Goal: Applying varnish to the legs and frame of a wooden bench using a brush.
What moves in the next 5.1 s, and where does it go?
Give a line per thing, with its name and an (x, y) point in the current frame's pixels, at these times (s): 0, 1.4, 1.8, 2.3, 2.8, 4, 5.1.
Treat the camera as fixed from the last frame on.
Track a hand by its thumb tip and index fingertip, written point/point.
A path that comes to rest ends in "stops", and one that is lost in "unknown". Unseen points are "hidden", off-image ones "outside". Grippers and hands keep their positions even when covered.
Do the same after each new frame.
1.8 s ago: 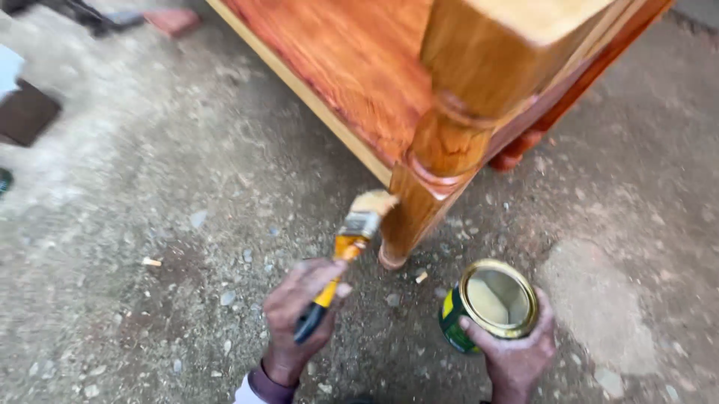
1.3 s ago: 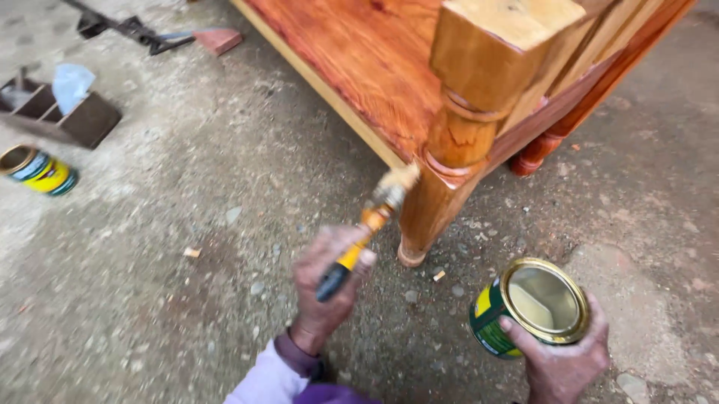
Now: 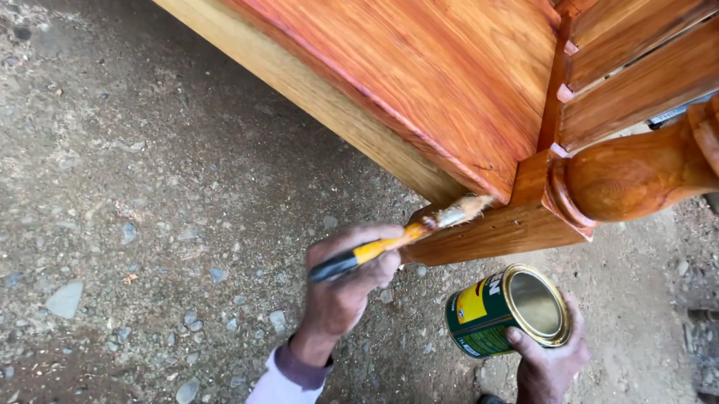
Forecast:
paintbrush with yellow and black handle: (411, 233) (375, 199) (331, 216) (459, 107) (447, 203) (362, 184) (365, 190)
open green and yellow varnish can: (506, 312) (498, 297) (506, 296) (510, 302) (511, 303) (510, 306) (494, 318)
left hand: (386, 258)/(396, 238) (356, 181)/(359, 185) (321, 207)/(328, 207) (457, 92)/(457, 114) (437, 212)/(440, 205) (348, 176)/(353, 181) (349, 188)/(355, 192)
right hand: (511, 328)/(559, 296) (510, 305)/(551, 272) (519, 310)/(560, 275) (522, 319)/(567, 281) (524, 320)/(567, 283) (536, 332)/(562, 280) (526, 352)/(540, 283)

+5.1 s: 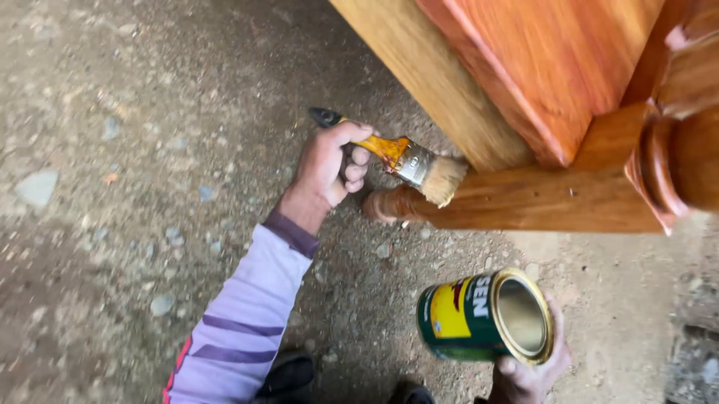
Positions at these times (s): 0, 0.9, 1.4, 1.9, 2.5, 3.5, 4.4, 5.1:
paintbrush with yellow and black handle: (386, 148) (464, 310) (402, 282) (367, 184) (404, 250) (317, 140) (382, 129) (389, 134)
open green and yellow varnish can: (485, 318) (517, 313) (514, 329) (436, 294) (423, 296) (376, 273) (343, 253) (345, 256)
left hand: (370, 141)/(375, 148) (446, 342)/(459, 321) (383, 310)/(398, 289) (352, 216)/(366, 193) (391, 296)/(395, 270) (311, 146)/(322, 138) (380, 116)/(381, 125) (392, 115)/(389, 124)
right hand: (512, 362)/(544, 295) (513, 336)/(555, 305) (506, 350)/(562, 328) (428, 298)/(489, 303) (401, 297)/(454, 305) (360, 274)/(426, 276) (321, 266)/(391, 251) (324, 268)/(395, 249)

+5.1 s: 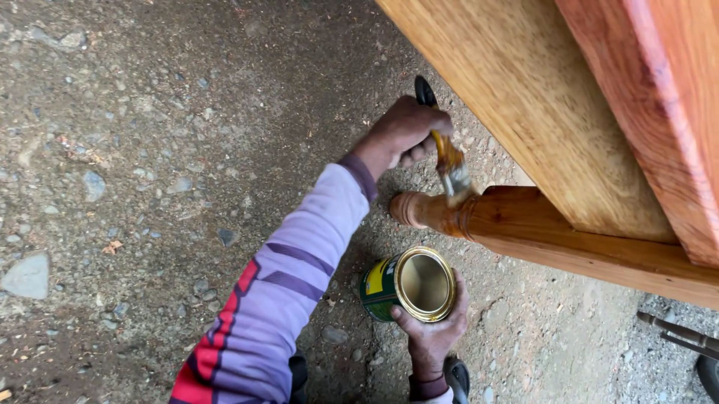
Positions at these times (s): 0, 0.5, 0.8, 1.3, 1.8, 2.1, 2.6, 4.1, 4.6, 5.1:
paintbrush with yellow and black handle: (444, 149) (423, 159) (413, 201) (418, 254) (414, 222) (461, 290) (413, 220) (390, 187) (402, 284) (403, 272)
open green and yellow varnish can: (409, 286) (410, 284) (409, 283) (417, 295) (414, 292) (427, 310) (415, 287) (406, 285) (400, 279) (403, 278)
left hand: (446, 127)/(443, 136) (424, 139)/(421, 147) (408, 185)/(411, 190) (413, 253)/(419, 249) (408, 226)/(414, 221) (459, 290)/(459, 282) (422, 234)/(421, 220) (386, 180)/(391, 177) (402, 291)/(403, 287) (398, 282)/(388, 273)
right hand: (394, 306)/(457, 270) (394, 306)/(455, 269) (393, 305)/(455, 269) (388, 311)/(448, 278) (389, 311)/(453, 277) (402, 296)/(445, 280) (395, 309)/(456, 274) (387, 322)/(450, 265) (369, 304)/(433, 255) (366, 303)/(435, 254)

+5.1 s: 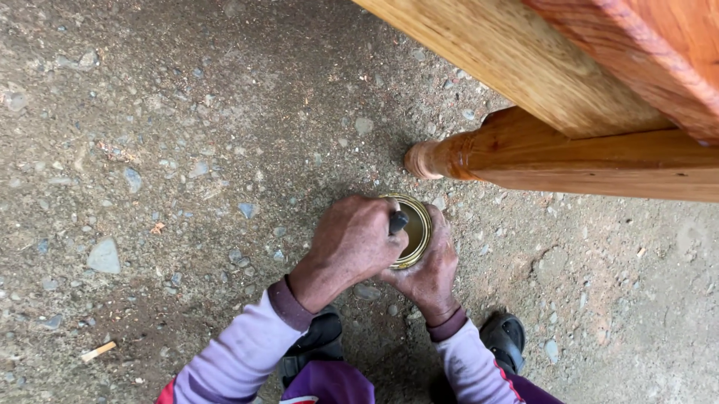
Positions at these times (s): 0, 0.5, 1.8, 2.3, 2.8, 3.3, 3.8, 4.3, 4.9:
paintbrush with yellow and black handle: (398, 227) (373, 220) (356, 218) (393, 256) (342, 206) (394, 139) (417, 117) (413, 116) (401, 119)
open green and yellow varnish can: (402, 233) (400, 232) (401, 233) (402, 233) (423, 240) (467, 259) (520, 288) (500, 279) (503, 280)
left hand: (393, 237)/(384, 230) (374, 218)/(374, 221) (352, 225)/(357, 210) (377, 286)/(402, 268) (323, 208)/(331, 196) (395, 133)/(398, 134) (414, 109)/(417, 110) (417, 105)/(411, 112) (404, 114)/(402, 109)
right hand: (369, 261)/(432, 205) (374, 256)/(428, 204) (374, 262)/(429, 207) (384, 249)/(434, 206) (400, 271)/(465, 220) (462, 293)/(526, 220) (554, 348)/(593, 280) (525, 346)/(571, 265) (526, 318)/(561, 242)

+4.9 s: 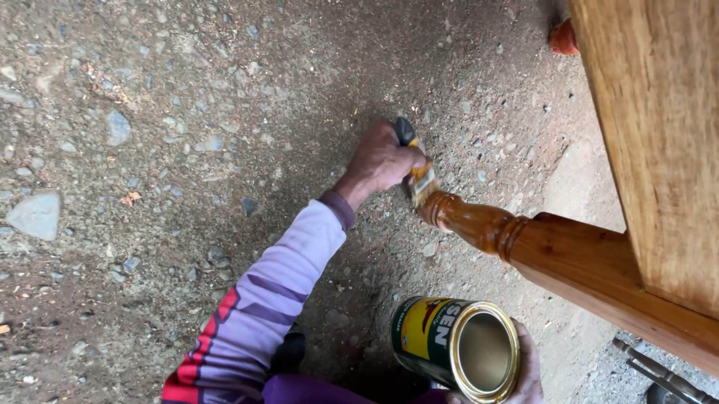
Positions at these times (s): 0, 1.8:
paintbrush with yellow and black handle: (416, 163) (448, 161)
left hand: (423, 159)/(420, 153) (455, 154)/(446, 146)
right hand: (471, 393)/(513, 323) (517, 388)/(527, 350)

